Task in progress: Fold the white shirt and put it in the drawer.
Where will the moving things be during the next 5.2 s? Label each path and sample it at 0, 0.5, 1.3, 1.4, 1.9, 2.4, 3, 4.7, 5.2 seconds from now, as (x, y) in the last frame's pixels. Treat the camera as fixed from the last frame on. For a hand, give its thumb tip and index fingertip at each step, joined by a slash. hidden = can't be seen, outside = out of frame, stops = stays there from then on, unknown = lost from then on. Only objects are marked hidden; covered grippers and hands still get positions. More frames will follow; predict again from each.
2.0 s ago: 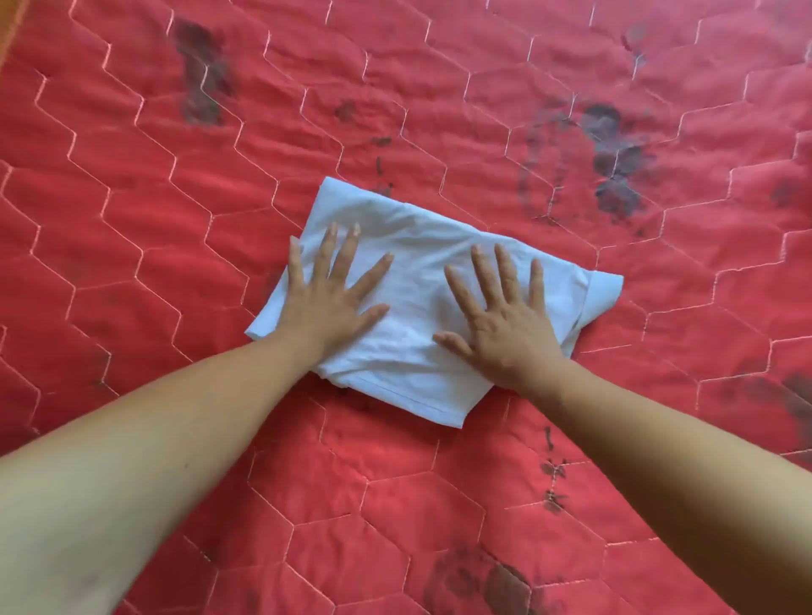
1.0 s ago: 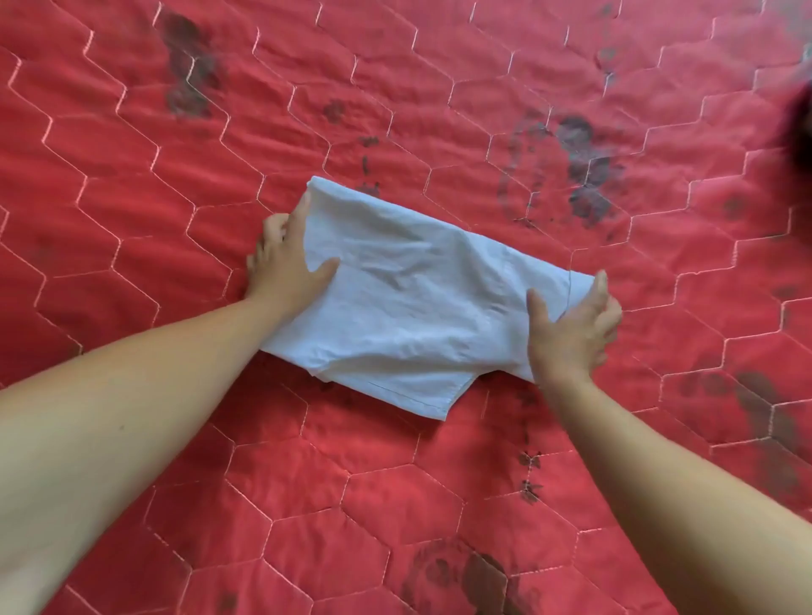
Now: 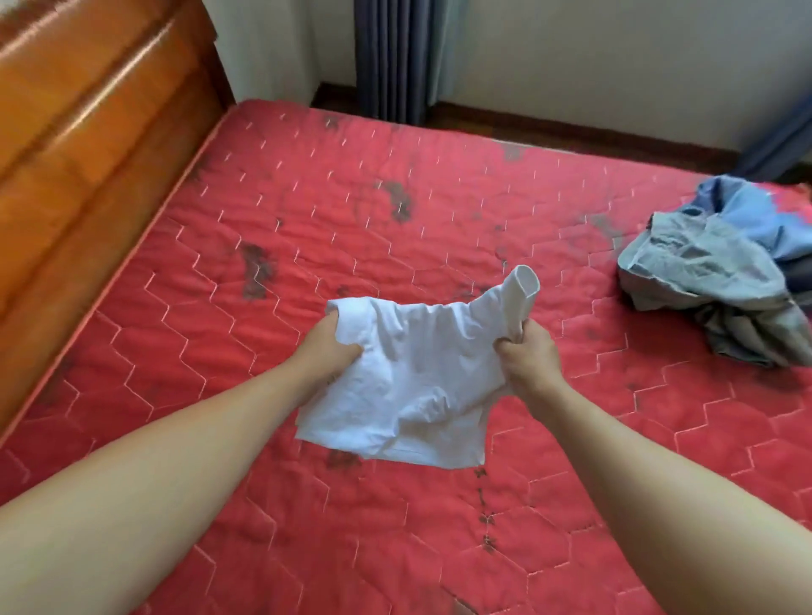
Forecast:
white shirt: (412, 374) (535, 46) hidden hidden hidden hidden hidden hidden hidden
left hand: (363, 348)/(359, 318) outside unknown
right hand: (504, 345)/(499, 336) outside unknown

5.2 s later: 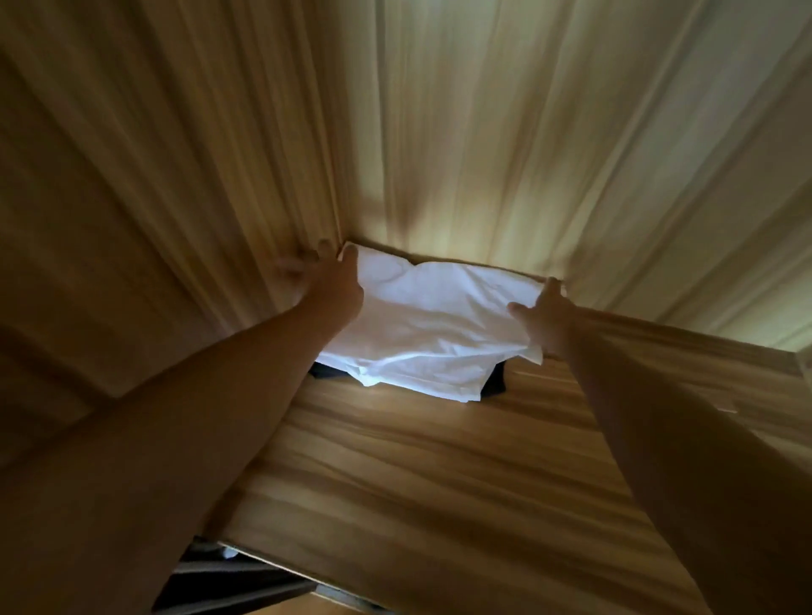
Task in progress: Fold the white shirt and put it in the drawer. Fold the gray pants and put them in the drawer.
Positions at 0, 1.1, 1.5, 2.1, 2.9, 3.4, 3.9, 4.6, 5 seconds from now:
left hand: (355, 283)/(348, 245) (411, 303)/(399, 270) (388, 322)/(373, 295) (380, 339)/(368, 310) outside/(243, 610) outside unknown
right hand: (509, 305)/(553, 284) (429, 307)/(457, 276) (425, 338)/(445, 303) (425, 352)/(451, 313) outside outside unknown

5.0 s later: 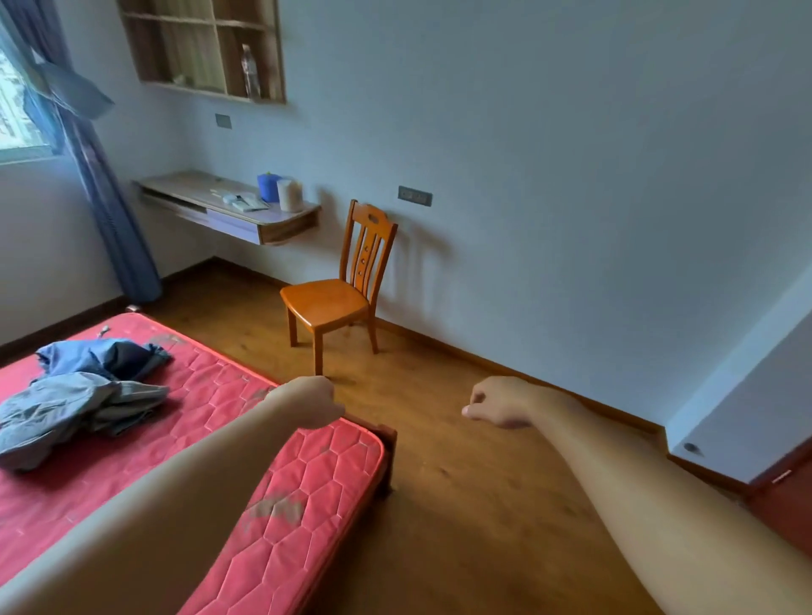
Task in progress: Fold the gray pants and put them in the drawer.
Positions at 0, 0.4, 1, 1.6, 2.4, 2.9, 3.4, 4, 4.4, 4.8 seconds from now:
left hand: (341, 408)/(328, 411) (368, 328)/(357, 333) (414, 266)/(410, 271) (374, 229)/(368, 236) (266, 229)/(264, 236) (214, 265)/(209, 277) (154, 279)/(145, 292) (80, 348)/(65, 361) (84, 400)/(55, 416) (69, 388)/(48, 404)
right hand: (461, 408)/(472, 412) (459, 331)/(466, 336) (476, 257)/(478, 261) (420, 218)/(419, 220) (289, 213)/(288, 217) (226, 236)/(223, 241) (159, 252)/(157, 257) (60, 322)/(39, 327) (59, 378)/(50, 380) (62, 373)/(54, 367)

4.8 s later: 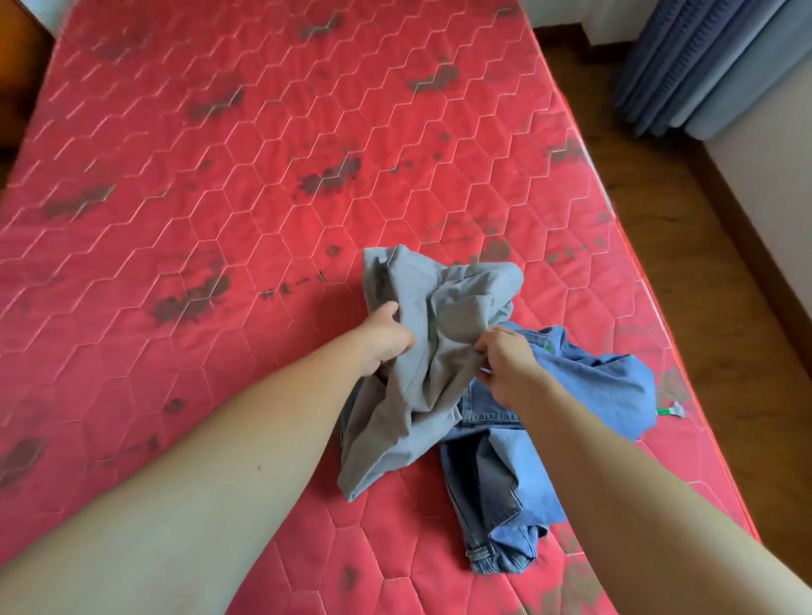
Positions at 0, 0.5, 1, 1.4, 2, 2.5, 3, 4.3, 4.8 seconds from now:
gray pants: (425, 355) (401, 224) hidden hidden hidden hidden hidden hidden hidden
left hand: (406, 344)/(409, 313) outside unknown
right hand: (478, 353)/(483, 343) outside unknown

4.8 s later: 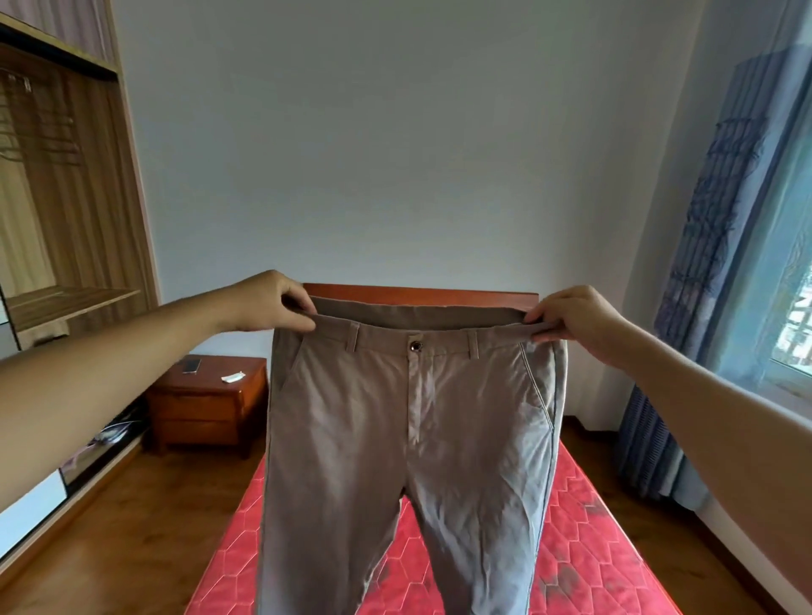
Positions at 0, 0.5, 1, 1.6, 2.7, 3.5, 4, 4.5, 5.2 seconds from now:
gray pants: (412, 457) (408, 448) (411, 424) (418, 431) (423, 473) (399, 460) (390, 450) (420, 429) (430, 421)
left hand: (310, 321)/(315, 320) (306, 303)/(303, 306) (306, 265)/(296, 275) (313, 290)/(309, 281) (413, 327)/(414, 320) (366, 317)/(376, 298) (336, 301)/(350, 283) (378, 248)/(373, 222) (449, 252)/(422, 250)
right hand: (544, 322)/(531, 325) (530, 320)/(537, 331) (534, 287)/(549, 306) (535, 299)/(536, 296) (432, 342)/(429, 346) (468, 356)/(477, 357) (448, 343)/(465, 342) (443, 293)/(445, 263) (471, 436)/(483, 439)

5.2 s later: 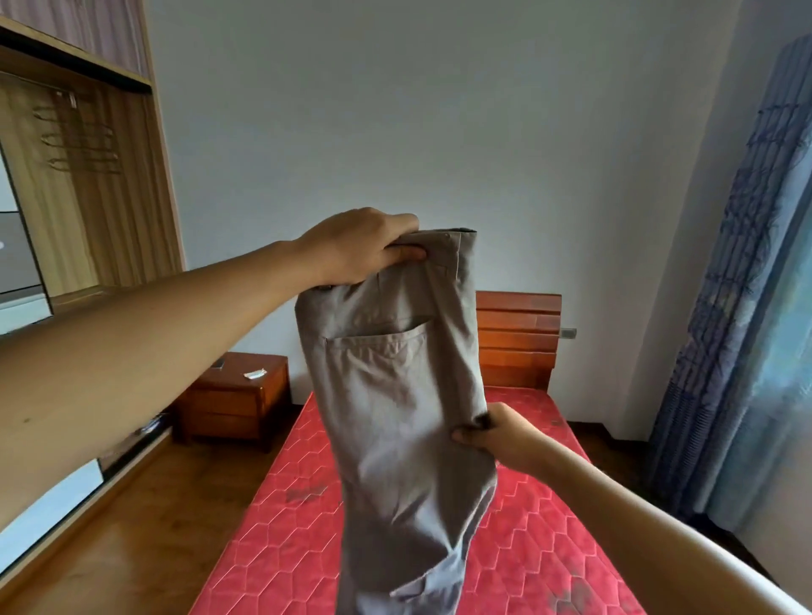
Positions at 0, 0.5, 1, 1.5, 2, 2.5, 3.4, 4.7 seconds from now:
gray pants: (403, 425) (423, 405) (423, 425) (385, 400) (323, 401) (320, 413) (352, 408) (311, 400)
left hand: (421, 252)/(396, 250) (432, 212)/(390, 211) (406, 226)/(377, 226) (307, 214)/(281, 222) (340, 235)/(306, 230) (267, 296)/(276, 273) (355, 262)/(350, 241) (317, 255)/(314, 234)
right hand: (451, 442)/(467, 445) (499, 387)/(482, 398) (477, 397)/(455, 416) (454, 389)/(453, 386) (377, 311)/(383, 315) (363, 284)/(372, 287) (400, 394)/(403, 371) (385, 360)/(382, 322)

